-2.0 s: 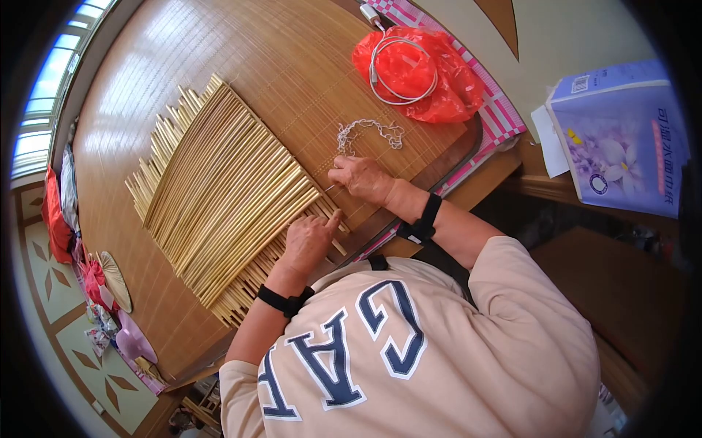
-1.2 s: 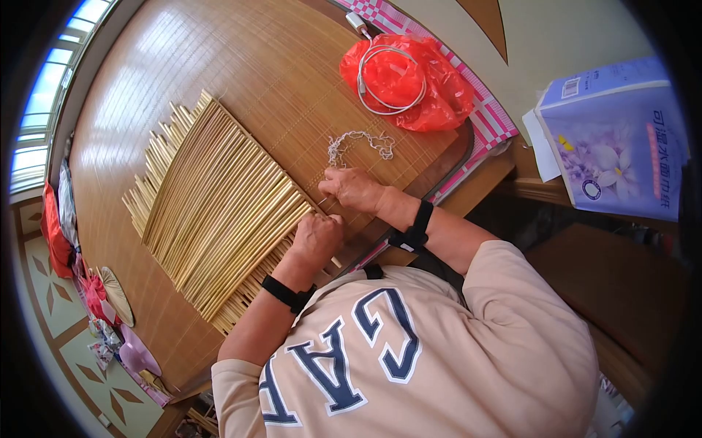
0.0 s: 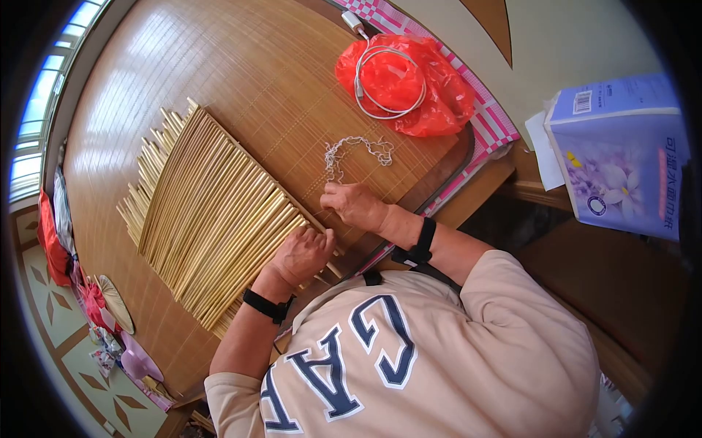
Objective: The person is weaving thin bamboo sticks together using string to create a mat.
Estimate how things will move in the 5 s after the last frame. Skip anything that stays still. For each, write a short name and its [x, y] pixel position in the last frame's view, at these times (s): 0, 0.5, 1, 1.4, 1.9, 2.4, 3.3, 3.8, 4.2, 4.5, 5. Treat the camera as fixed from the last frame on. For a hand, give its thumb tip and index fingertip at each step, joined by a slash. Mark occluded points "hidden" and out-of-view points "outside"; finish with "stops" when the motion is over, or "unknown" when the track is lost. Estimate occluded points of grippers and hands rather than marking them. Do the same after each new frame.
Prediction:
white string with needle: [350, 141] [349, 142] [345, 143] [346, 143] [344, 143] [346, 145] [343, 150] [341, 155] stops
bamboo stick mat: [213, 216] [213, 218] [213, 223] [214, 223] [213, 228] [215, 231] [213, 239] [211, 245] [210, 244] stops
right hand: [333, 203]/[330, 205] [329, 203]/[329, 205] [329, 202]/[329, 204] [329, 202]/[328, 205] [331, 201]/[333, 199] [344, 211]/[346, 208] [323, 219]/[324, 218] [322, 219]/[323, 219] [322, 219]/[322, 219] [328, 221]/[328, 221] [320, 225]/[316, 227]

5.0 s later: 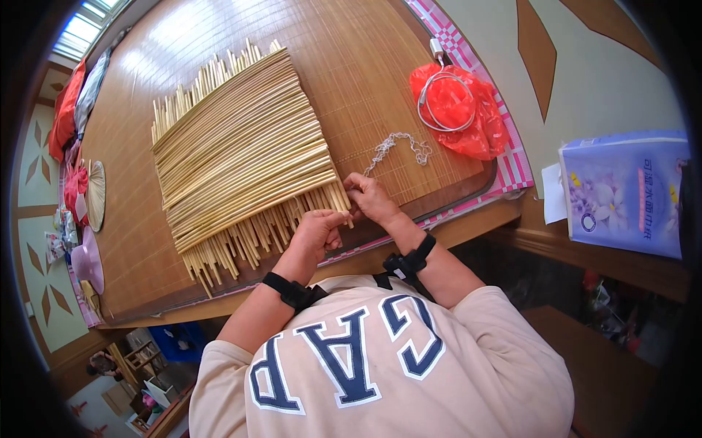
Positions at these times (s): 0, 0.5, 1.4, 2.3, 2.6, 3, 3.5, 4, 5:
left hand: [346, 208]/[349, 216] [347, 208]/[350, 215] [345, 199]/[345, 213] [337, 189]/[334, 207] [338, 189]/[336, 208] [336, 189]/[337, 204] [336, 190]/[336, 205] [336, 189]/[333, 205] [327, 187]/[322, 205]

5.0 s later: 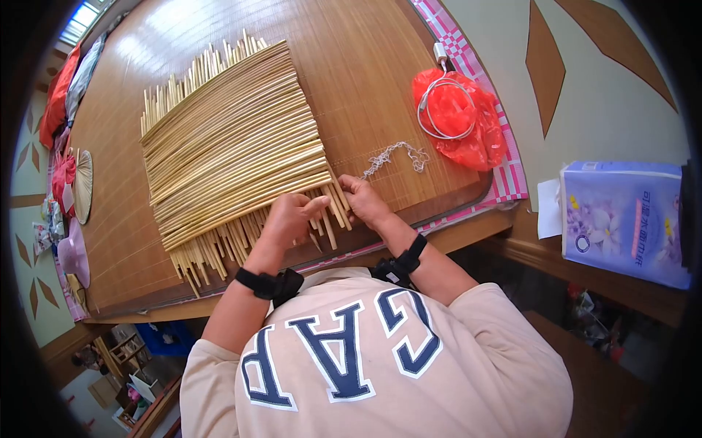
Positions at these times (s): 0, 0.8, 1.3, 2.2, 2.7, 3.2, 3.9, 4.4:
left hand: [322, 192]/[316, 210] [305, 191]/[311, 178] [303, 189]/[307, 178] [300, 190]/[307, 179] [321, 207]/[310, 209] [315, 189]/[315, 195] [326, 182]/[323, 192] [321, 183]/[322, 191]

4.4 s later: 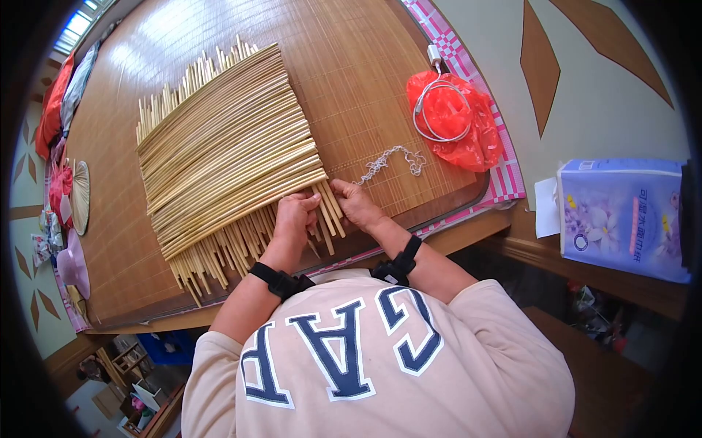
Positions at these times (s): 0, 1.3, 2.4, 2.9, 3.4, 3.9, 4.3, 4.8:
white string with needle: [385, 155] [383, 158] [380, 158] [380, 159] [379, 160] [380, 160] [378, 160] [333, 200]
left hand: [319, 189]/[320, 197] [320, 192]/[317, 200] [324, 196]/[323, 203] [330, 197]/[326, 204] stops
right hand: [328, 192]/[321, 192] [328, 192]/[327, 191] [325, 190]/[328, 185] [321, 188]/[325, 185] [324, 184]/[327, 184] [322, 188]/[327, 187] [322, 184]/[327, 183] [327, 111]/[328, 115]

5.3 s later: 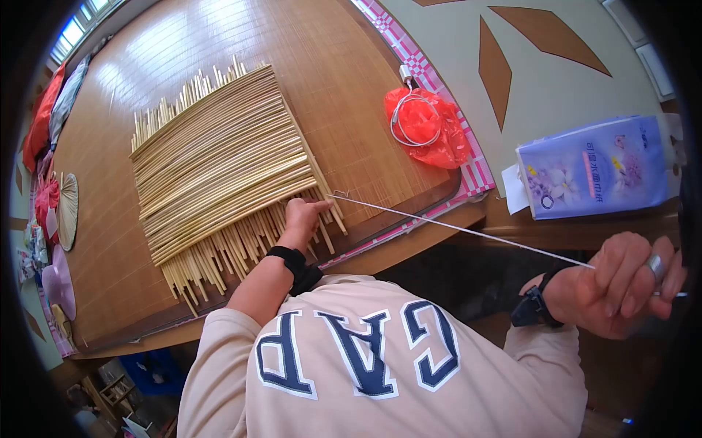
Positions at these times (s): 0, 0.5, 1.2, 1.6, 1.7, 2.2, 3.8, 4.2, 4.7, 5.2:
white string with needle: [461, 229] [357, 222] [368, 191] [365, 186] [351, 193] [361, 186] hidden [496, 265] [354, 214] [399, 246]
bamboo stick mat: [224, 171] [226, 173] [228, 171] [228, 174] [227, 174] [225, 175] hidden [216, 184] [222, 178] [228, 169]
right hand: [652, 297]/[649, 269] [354, 187]/[358, 182] [399, 152]/[404, 150] [399, 162]/[402, 161] [367, 179]/[369, 177] [394, 172]/[397, 172] unknown

